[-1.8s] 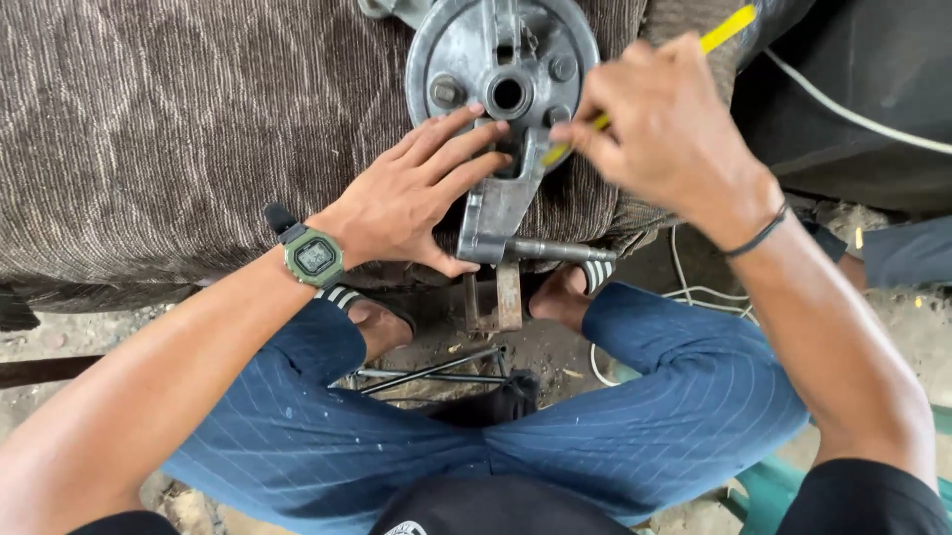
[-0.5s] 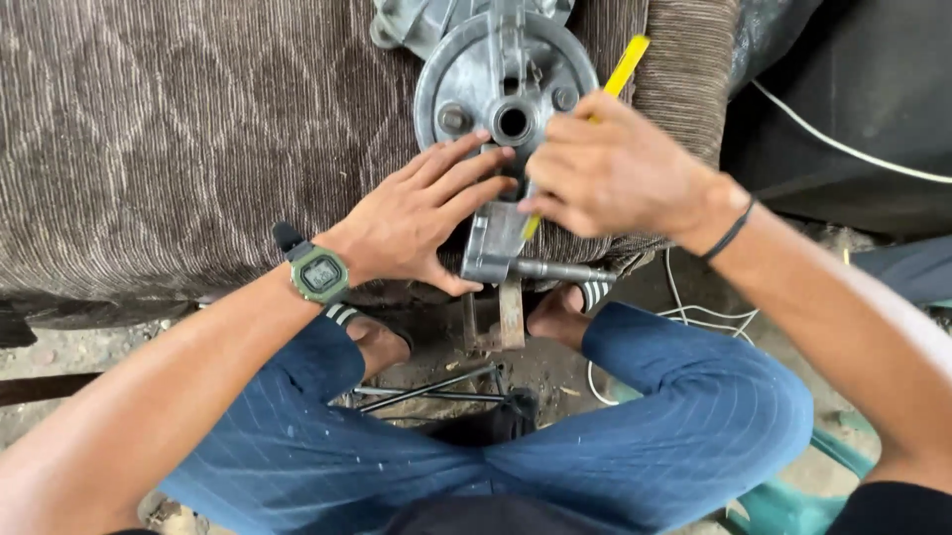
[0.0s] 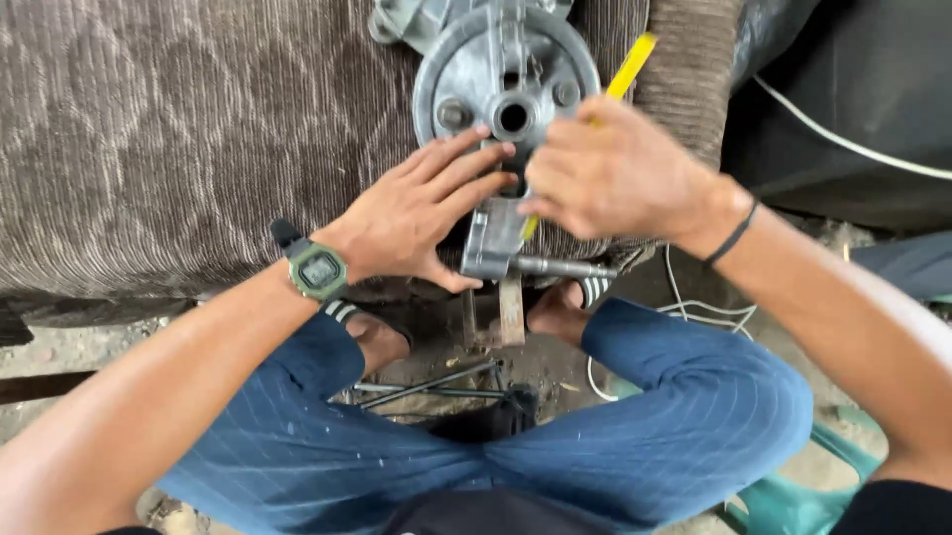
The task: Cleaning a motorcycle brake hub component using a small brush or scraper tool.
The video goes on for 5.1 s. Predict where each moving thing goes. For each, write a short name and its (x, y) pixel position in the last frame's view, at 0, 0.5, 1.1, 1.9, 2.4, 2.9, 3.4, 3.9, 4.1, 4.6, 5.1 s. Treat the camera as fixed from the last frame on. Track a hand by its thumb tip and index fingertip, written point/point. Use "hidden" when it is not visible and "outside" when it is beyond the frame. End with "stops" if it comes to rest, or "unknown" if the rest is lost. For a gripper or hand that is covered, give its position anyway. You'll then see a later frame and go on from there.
yellow-handled small brush: (589, 134) (594, 122) (609, 106) (624, 104) (630, 224) (624, 270) (559, 288) (602, 225) (575, 240) (564, 255) (540, 262)
forked metal bracket with axle shaft: (500, 233) (500, 233) (500, 233) (500, 233) (500, 233) (482, 231) (519, 239) (498, 235) (504, 235) (517, 221) (502, 227)
left hand: (481, 284)/(507, 168) (480, 278)/(509, 166) (480, 288)/(511, 175) (477, 283)/(513, 175) (462, 279)/(507, 164) (479, 278)/(458, 163) (543, 277)/(495, 176) (479, 217)/(492, 176) (485, 214)/(499, 176) (483, 217)/(460, 176) (367, 152)/(398, 199)
right hand: (530, 171)/(574, 163) (535, 159)/(578, 158) (545, 143)/(596, 141) (535, 148)/(590, 151) (586, 237)/(597, 213) (582, 278)/(574, 252) (505, 294)/(527, 265) (583, 220)/(580, 217) (557, 231)/(556, 223) (545, 252)/(552, 245) (534, 268)/(531, 254)

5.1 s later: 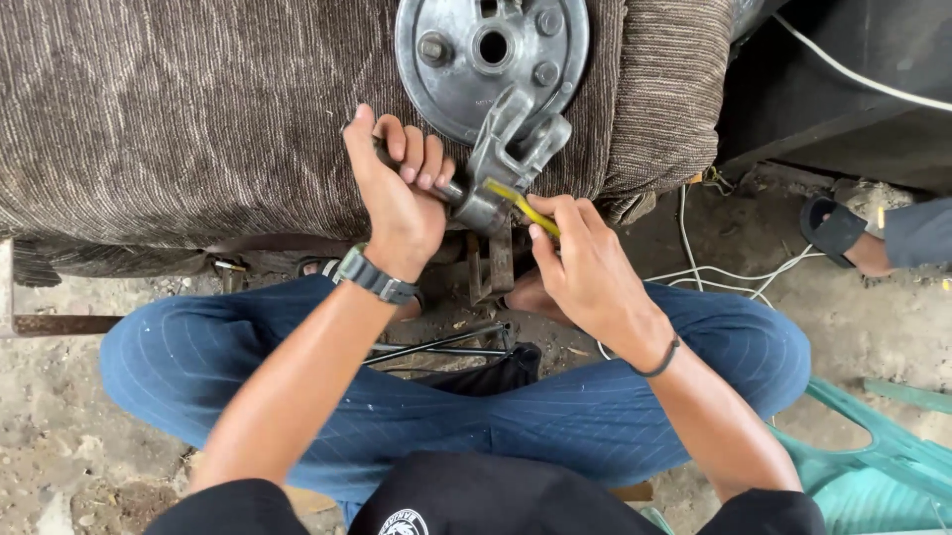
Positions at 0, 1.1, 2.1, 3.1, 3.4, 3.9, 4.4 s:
yellow-handled small brush: (538, 218) (594, 171) (566, 196) (578, 179) (563, 192) (559, 202) (563, 193)
forked metal bracket with axle shaft: (495, 181) (526, 157) (533, 165) stops
left hand: (354, 105)/(390, 155) (452, 160)/(439, 142) (463, 168)/(447, 151) stops
right hand: (532, 225)/(529, 211) (556, 177)/(582, 151) (564, 228)/(580, 184) (587, 200)/(579, 180) (562, 197)/(567, 192) (567, 209)/(574, 186) (572, 201)/(576, 193)

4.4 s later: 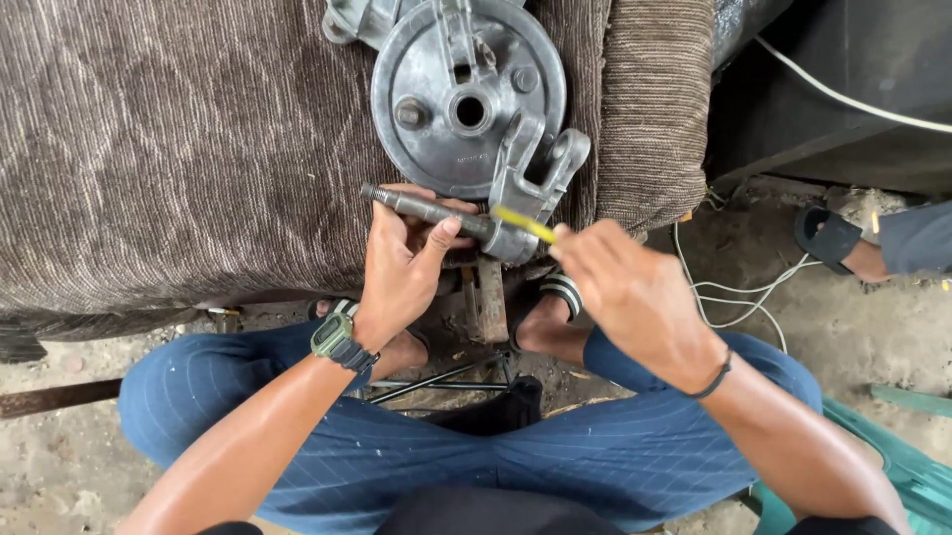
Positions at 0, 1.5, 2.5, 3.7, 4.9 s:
yellow-handled small brush: (550, 235) (566, 220) (559, 231) (552, 232) (545, 234)

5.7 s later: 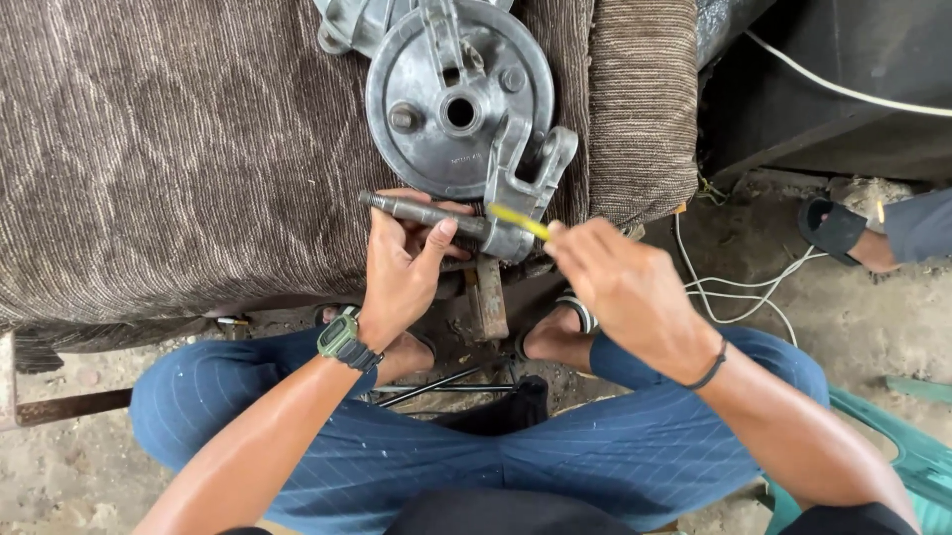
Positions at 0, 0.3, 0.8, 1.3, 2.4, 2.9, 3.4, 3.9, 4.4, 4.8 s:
yellow-handled small brush: (546, 233) (559, 219) (557, 225) (558, 223) (543, 238) (551, 230) (555, 221) (560, 222) (561, 219) (542, 235)
right hand: (554, 244)/(555, 233) (551, 265)/(562, 230) (555, 245)/(560, 236) (555, 247)/(556, 233) (558, 245)/(557, 238) (557, 243)/(560, 233) (559, 238)/(565, 233) (558, 242)/(560, 226) (564, 240)/(561, 230) (544, 272)/(547, 225)

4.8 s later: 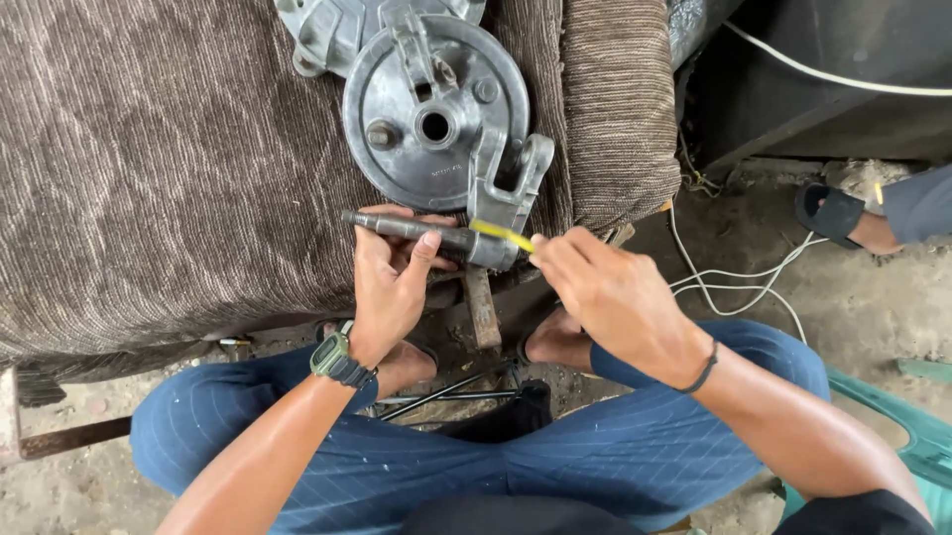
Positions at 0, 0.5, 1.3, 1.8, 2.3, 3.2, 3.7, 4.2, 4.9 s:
yellow-handled small brush: (528, 245) (531, 242) (543, 225) (539, 227) (541, 223) (528, 240) (532, 237) (533, 238) (528, 246)
right hand: (532, 282)/(532, 235) (545, 251)/(542, 233) (544, 247)/(547, 237) (534, 245)/(543, 236) (534, 268)/(547, 235) (535, 249)/(539, 240) (539, 248)/(544, 240) (540, 246)/(546, 243) (538, 254)/(542, 249)

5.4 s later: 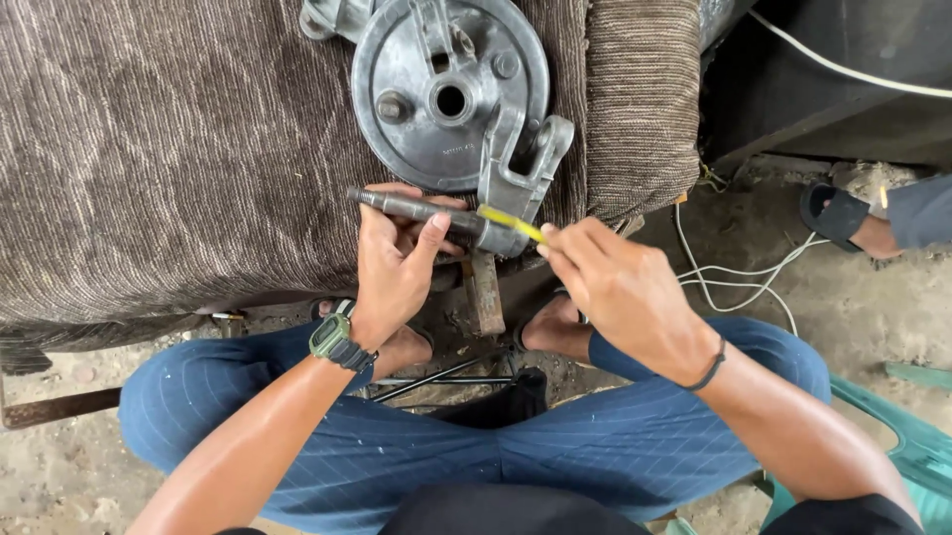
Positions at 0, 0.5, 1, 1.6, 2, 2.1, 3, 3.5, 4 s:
yellow-handled small brush: (537, 235) (536, 234) (557, 241) (582, 244) (563, 245) (573, 243) (557, 213) (550, 223) (542, 233)
right hand: (537, 245)/(548, 242) (550, 242)/(553, 239) (565, 250)/(567, 248) (581, 258)/(583, 244) (566, 256)/(572, 245) (579, 259)/(581, 245) (559, 235)/(556, 214) (561, 245)/(555, 216) (551, 243)/(553, 238)

